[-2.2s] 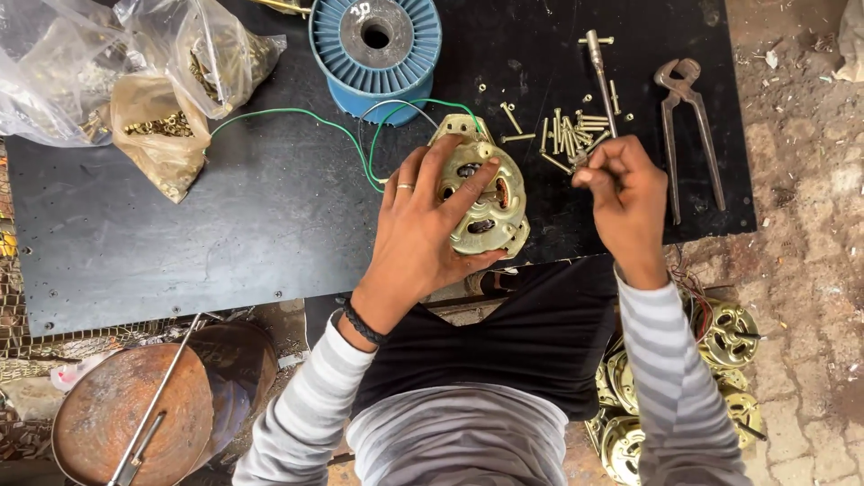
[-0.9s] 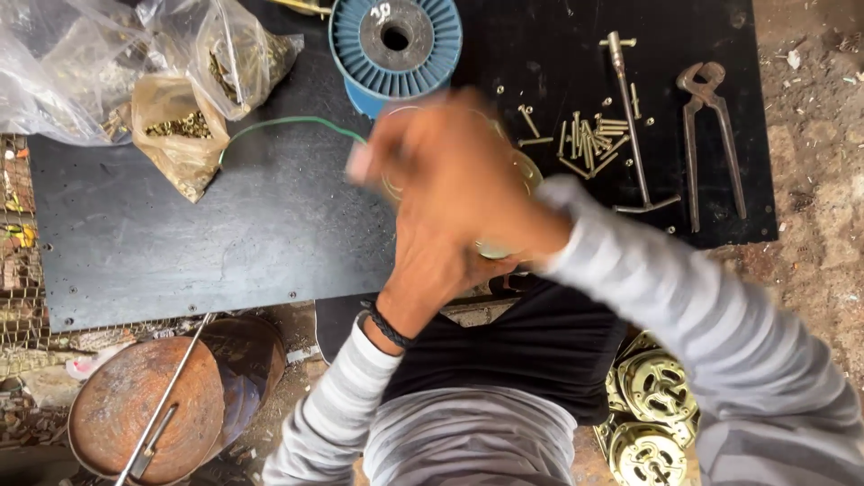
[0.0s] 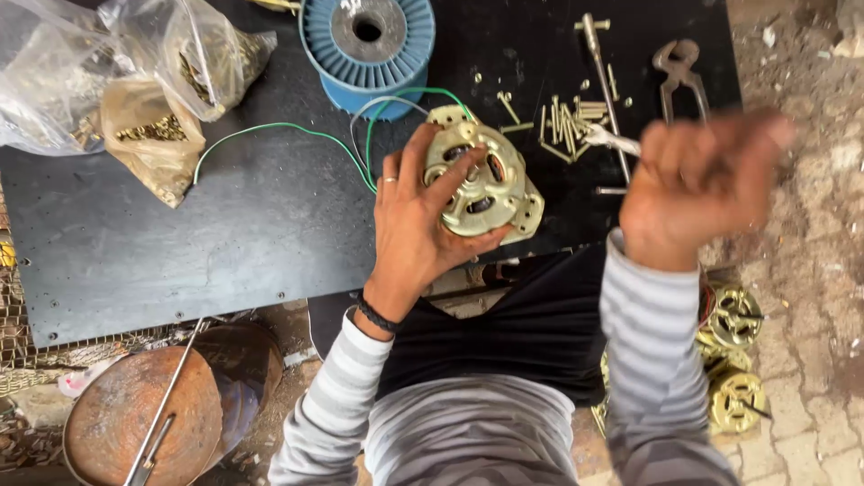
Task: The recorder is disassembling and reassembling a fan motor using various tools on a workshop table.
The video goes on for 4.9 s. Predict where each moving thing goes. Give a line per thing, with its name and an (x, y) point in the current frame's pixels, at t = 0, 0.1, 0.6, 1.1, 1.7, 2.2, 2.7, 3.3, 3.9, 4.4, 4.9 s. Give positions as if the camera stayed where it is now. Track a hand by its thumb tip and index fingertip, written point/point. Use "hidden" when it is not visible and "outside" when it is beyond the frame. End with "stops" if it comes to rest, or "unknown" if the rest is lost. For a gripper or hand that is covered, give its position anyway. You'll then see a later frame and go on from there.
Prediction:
small gold fan motor with green wires: (479, 182) (477, 181) (472, 186) (474, 183) (467, 193) (471, 183) (475, 195) (474, 195) (470, 216) (469, 199) (466, 208)
steel pincers: (682, 88) (682, 88) (674, 98) (707, 84) (713, 45) (628, 171) (603, 251) (597, 225) (589, 255) (610, 224) (595, 247)
small open-ended spanner: (610, 139) (581, 129) (535, 89) stops
left hand: (502, 236)/(484, 157) (504, 232)/(482, 153) (497, 240)/(486, 168) (497, 241)/(485, 169) (492, 247)/(478, 174) (487, 251)/(462, 144) (448, 122)/(441, 95) (457, 119)/(438, 147) (462, 145)/(409, 182) (410, 163)/(411, 163) (474, 109)/(440, 148)
right hand: (785, 139)/(719, 154) (726, 86)/(663, 121) (639, 159)/(672, 135) (692, 106)/(696, 106) (696, 50)/(663, 11) (617, 227)/(590, 234) (610, 291)/(593, 272) (616, 260)/(600, 255) (605, 290)/(599, 292) (625, 263)/(614, 258) (604, 283)/(606, 290)

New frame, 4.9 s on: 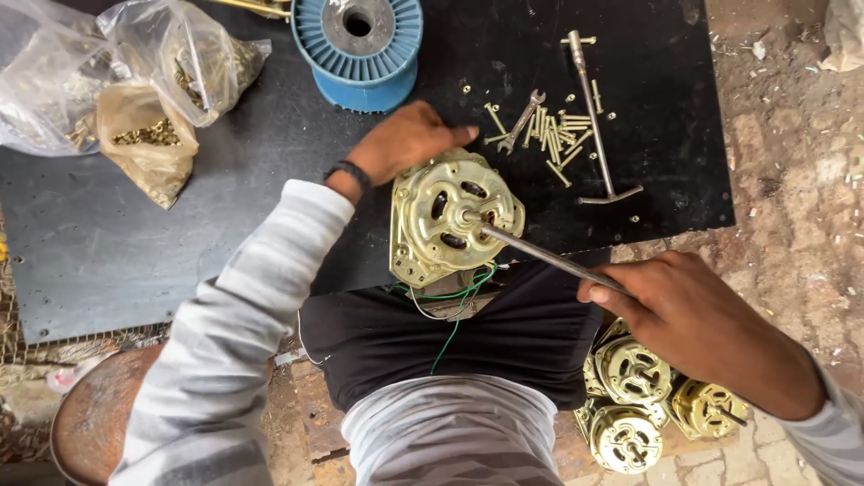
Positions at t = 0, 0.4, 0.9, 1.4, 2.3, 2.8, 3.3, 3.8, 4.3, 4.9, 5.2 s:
small gold fan motor with green wires: (456, 219) (460, 215) (447, 223) (440, 221) (442, 197) (438, 213) (431, 208) stops
steel pincers: (567, 265) (562, 263) (560, 250) (552, 273) (545, 235) (547, 257) (546, 250) (529, 250) (540, 262) (600, 244) (630, 216)
left hand: (464, 123)/(432, 160) (475, 129)/(445, 165) (431, 134)/(406, 176) (408, 148)/(414, 182) (450, 120)/(415, 147) (427, 136)/(405, 181) (360, 155)/(356, 175) (408, 127)/(402, 172) (390, 138)/(374, 192) (461, 225)/(484, 183) (435, 230)/(473, 220)
right hand: (585, 296)/(589, 303) (585, 293)/(580, 297) (595, 267)/(585, 249) (572, 305)/(582, 314) (562, 267)/(586, 278) (584, 280)/(576, 270) (582, 276)/(571, 274) (544, 280)/(559, 287) (564, 289)/(556, 279) (591, 274)/(579, 225) (629, 302)/(649, 180)

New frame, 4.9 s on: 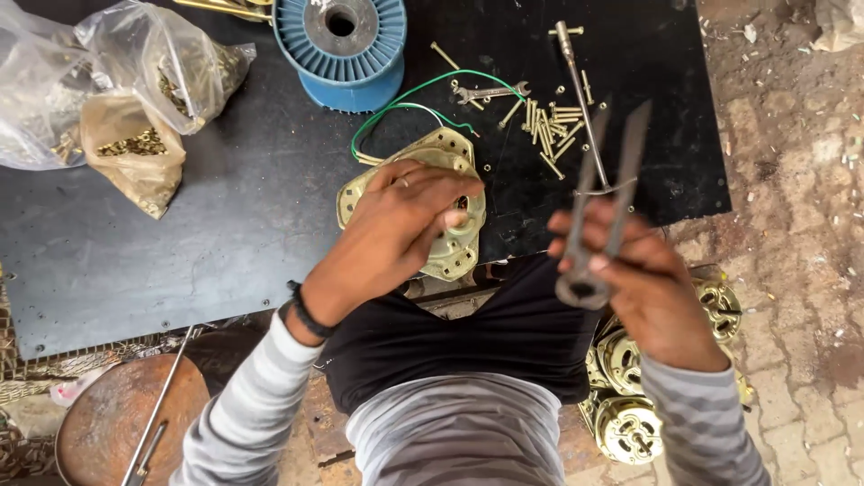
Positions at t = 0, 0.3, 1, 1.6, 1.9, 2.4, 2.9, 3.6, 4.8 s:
small gold fan motor with green wires: (421, 205) (422, 205) (436, 191) (423, 195) (433, 196) (427, 200) (422, 201) (420, 206) hidden
steel pincers: (598, 229) (626, 201) (573, 255) (553, 267) (620, 278) (596, 217) (618, 93) stops
left hand: (455, 215)/(476, 171) (429, 222)/(467, 210) (464, 191)/(490, 158) (479, 202)/(456, 145) (457, 203)/(489, 156) (484, 220)/(438, 198) (459, 213)/(457, 186) (388, 250)/(326, 198) (375, 199)/(339, 182)
right hand: (590, 260)/(576, 212) (629, 288)/(646, 163) (539, 284)/(549, 273) (535, 297)/(536, 282) (579, 284)/(584, 279) (567, 251)/(575, 239) (609, 143)/(638, 110) (404, 186)/(428, 136) unknown

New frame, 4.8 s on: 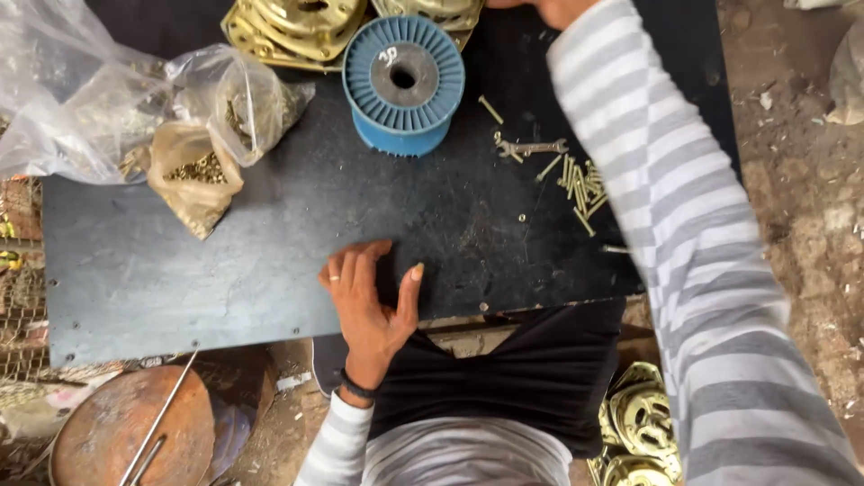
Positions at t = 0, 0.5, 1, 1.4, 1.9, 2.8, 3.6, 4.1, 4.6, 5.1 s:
blue plastic spool: (404, 84) (404, 84) (404, 84) (404, 84) (439, 201) hidden hidden hidden hidden hidden
large gold fan motor with mounting flange: hidden hidden hidden (591, 59) (611, 152) (468, 214) (466, 229) (467, 221) stops
left hand: (424, 264)/(391, 243) (443, 264)/(398, 232) (433, 263)/(394, 235) (405, 190)/(363, 152) (430, 253)/(404, 220) (385, 238)/(384, 212) (414, 272)/(411, 227) (395, 294)/(400, 263) (500, 325)/(520, 313) (497, 276)/(540, 263)

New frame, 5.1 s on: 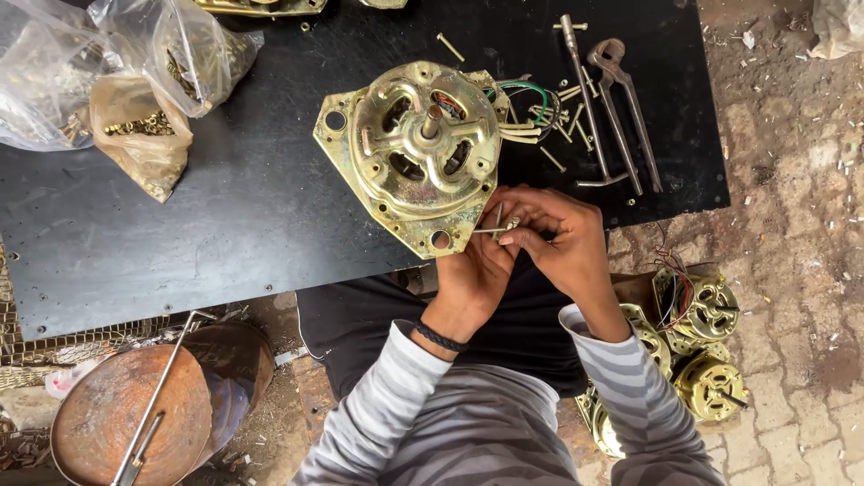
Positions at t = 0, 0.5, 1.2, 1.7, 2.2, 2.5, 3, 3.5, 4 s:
long brass bolt: (491, 229) (529, 203) (484, 195) stops
long brass bolt: hidden hidden hidden (501, 266) (533, 204) (542, 185) (557, 138) (477, 77) (466, 78)
long brass bolt: hidden hidden hidden (455, 288) (338, 212) (363, 208) (380, 215) stops
left hand: (457, 205)/(500, 189) (460, 246)/(481, 240) (459, 274)/(478, 267) (438, 278)/(460, 288) (355, 218)/(342, 199) (357, 210)/(348, 197) (371, 212)/(362, 178) (389, 228)/(376, 196) (343, 231)/(340, 209)
right hand: (507, 230)/(500, 200) (527, 198)/(539, 179) (502, 203)/(490, 193) (508, 255)/(499, 252) (538, 211)/(543, 183) (546, 191)/(557, 169) (571, 114)/(596, 107) (480, 54)/(497, 47) (473, 56)/(483, 61)

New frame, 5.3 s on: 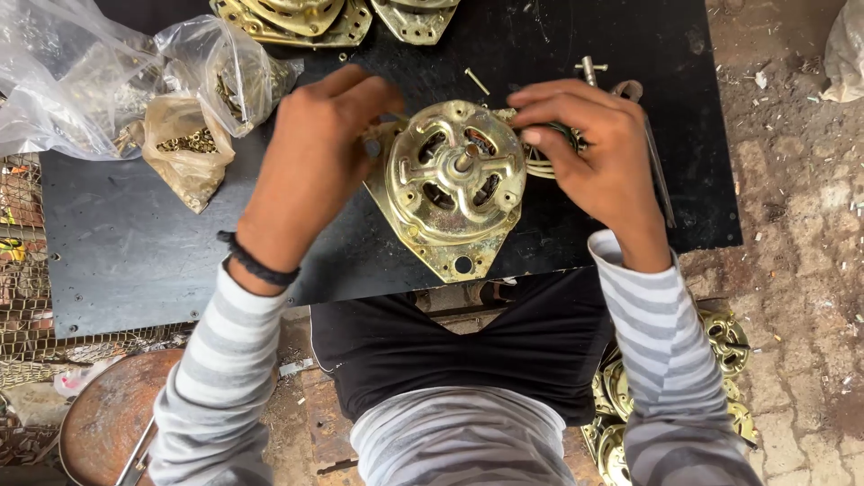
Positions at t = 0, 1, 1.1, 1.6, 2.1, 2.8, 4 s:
large gold fan motor with mounting flange: (451, 177) (450, 173) (457, 170) (462, 141) (463, 119) (450, 109) (450, 109)
left hand: (377, 131)/(401, 104) (388, 161)/(419, 93) (395, 174)/(405, 98) (445, 186)/(389, 107) (475, 191)/(406, 100) (470, 264)/(428, 212) (498, 254)/(496, 236)
right hand: (533, 128)/(524, 124) (523, 192)/(518, 176) (526, 191)/(517, 177) (604, 163)/(603, 161) (619, 178)/(634, 169) (616, 160)/(624, 159) (572, 118)/(596, 119)

